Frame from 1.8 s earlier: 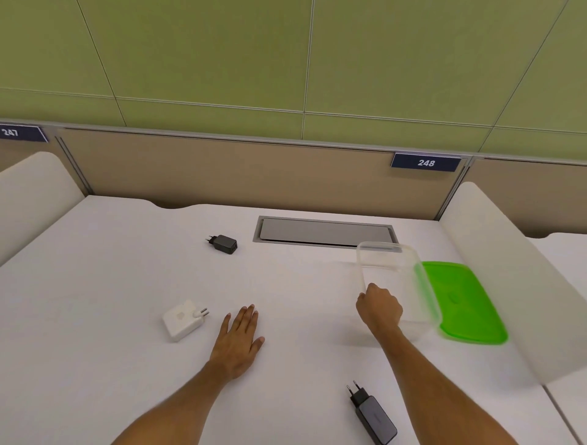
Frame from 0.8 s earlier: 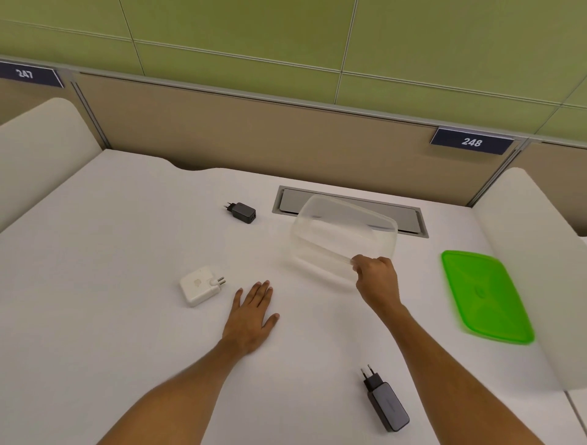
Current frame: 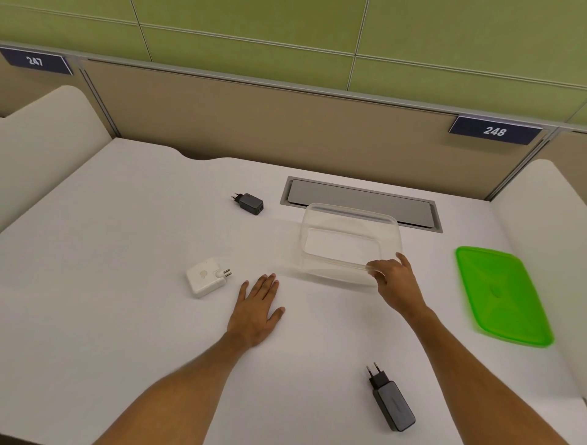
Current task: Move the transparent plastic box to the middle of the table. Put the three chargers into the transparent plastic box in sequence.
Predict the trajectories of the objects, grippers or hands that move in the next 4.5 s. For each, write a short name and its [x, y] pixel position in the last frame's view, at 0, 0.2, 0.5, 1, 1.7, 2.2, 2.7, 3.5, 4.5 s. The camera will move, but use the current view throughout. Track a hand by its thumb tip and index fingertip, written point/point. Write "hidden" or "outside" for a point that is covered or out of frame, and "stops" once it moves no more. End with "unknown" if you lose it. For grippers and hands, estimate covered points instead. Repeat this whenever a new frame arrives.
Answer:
long dark gray charger: [392, 401] [392, 401] [392, 401] [392, 401] [391, 399] [381, 377] [342, 265] [333, 247] [327, 254]
right hand: [377, 272]/[369, 268] [369, 274]/[372, 260] [361, 282]/[362, 267] [368, 331]/[372, 321] [377, 395]/[390, 374] [372, 370]/[385, 373] [335, 266]/[345, 262] [336, 247]/[335, 243] [259, 215]/[262, 213]

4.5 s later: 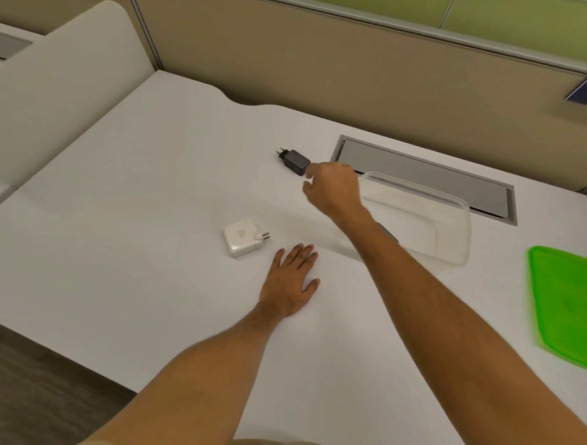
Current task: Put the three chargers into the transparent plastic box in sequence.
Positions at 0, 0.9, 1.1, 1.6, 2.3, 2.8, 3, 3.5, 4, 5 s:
white square charger: [243, 237] [241, 239] [247, 230] [334, 176] [421, 223] [416, 238] [416, 242] stops
right hand: [310, 179]/[312, 177] [245, 250]/[233, 222] [254, 243]/[241, 211] [328, 195]/[333, 153] [413, 245]/[423, 206] [413, 254]/[417, 229] [410, 244]/[418, 217] [365, 183]/[370, 173] [331, 177]/[336, 172] [293, 169]/[305, 158]

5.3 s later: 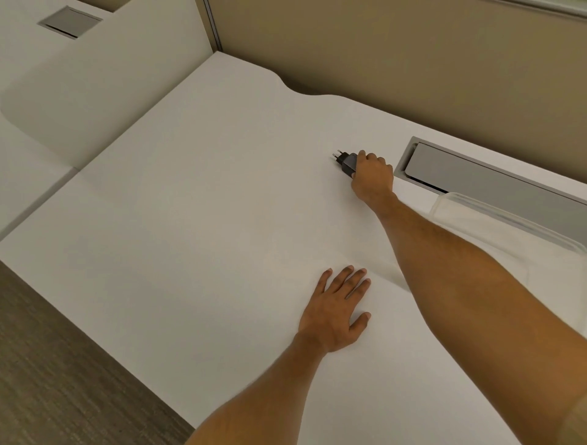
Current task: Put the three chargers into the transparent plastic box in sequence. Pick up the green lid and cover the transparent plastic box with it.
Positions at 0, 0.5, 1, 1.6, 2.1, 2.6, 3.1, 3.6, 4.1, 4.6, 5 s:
short dark gray charger: [351, 164] [370, 155] [446, 170] [472, 234] [461, 244] stops
left hand: [366, 310]/[364, 277] [367, 310]/[365, 276] [367, 311]/[366, 279] [366, 312]/[367, 279] [366, 312]/[367, 279] [367, 314]/[368, 280] [367, 315]/[368, 281] [367, 316]/[367, 281] [367, 316]/[366, 281] [370, 317]/[368, 279] [397, 276]/[391, 244]
right hand: [360, 176]/[365, 158] [384, 173]/[384, 143] [460, 189]/[470, 158] [486, 252]/[487, 227] [482, 256]/[474, 236] [552, 262]/[551, 247] outside outside outside outside outside

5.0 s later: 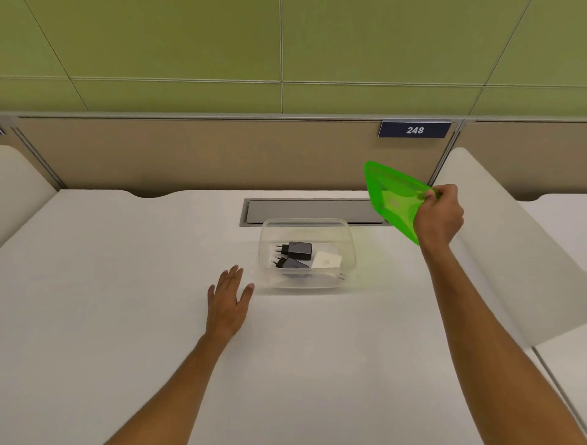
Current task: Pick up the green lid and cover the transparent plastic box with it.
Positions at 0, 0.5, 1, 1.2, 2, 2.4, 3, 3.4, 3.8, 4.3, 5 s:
green plastic lid: [402, 204] [331, 206] [309, 220] [307, 217] [305, 240] [308, 243] [307, 244] [306, 246] [306, 247] [306, 248] [305, 253]
left hand: [248, 282]/[239, 265] [265, 230]/[253, 218] [253, 223]/[253, 214] [255, 224]/[254, 220] [267, 252]/[258, 245] [266, 254]/[261, 244] [263, 259]/[259, 247] [262, 263]/[260, 251] [263, 263]/[259, 252] [262, 255]/[257, 245] [265, 217]/[264, 230]
right hand: [437, 192]/[437, 192] [381, 164]/[376, 169] [361, 174]/[363, 189] [351, 189]/[351, 187] [323, 225]/[338, 212] [329, 229]/[350, 220] [325, 230]/[346, 224] [323, 234]/[342, 230] [347, 230]/[355, 245] stops

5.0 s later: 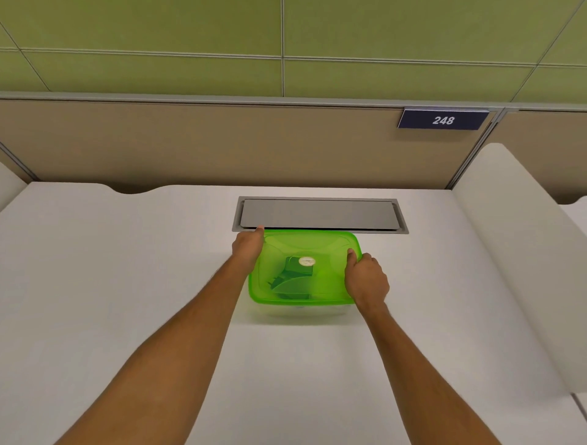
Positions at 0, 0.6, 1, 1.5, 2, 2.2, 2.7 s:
right hand: [355, 249]/[362, 262] [356, 249]/[363, 261] [350, 240]/[358, 244] [346, 223]/[357, 234] [349, 223]/[352, 235] [350, 222]/[349, 238] [353, 223]/[355, 240]

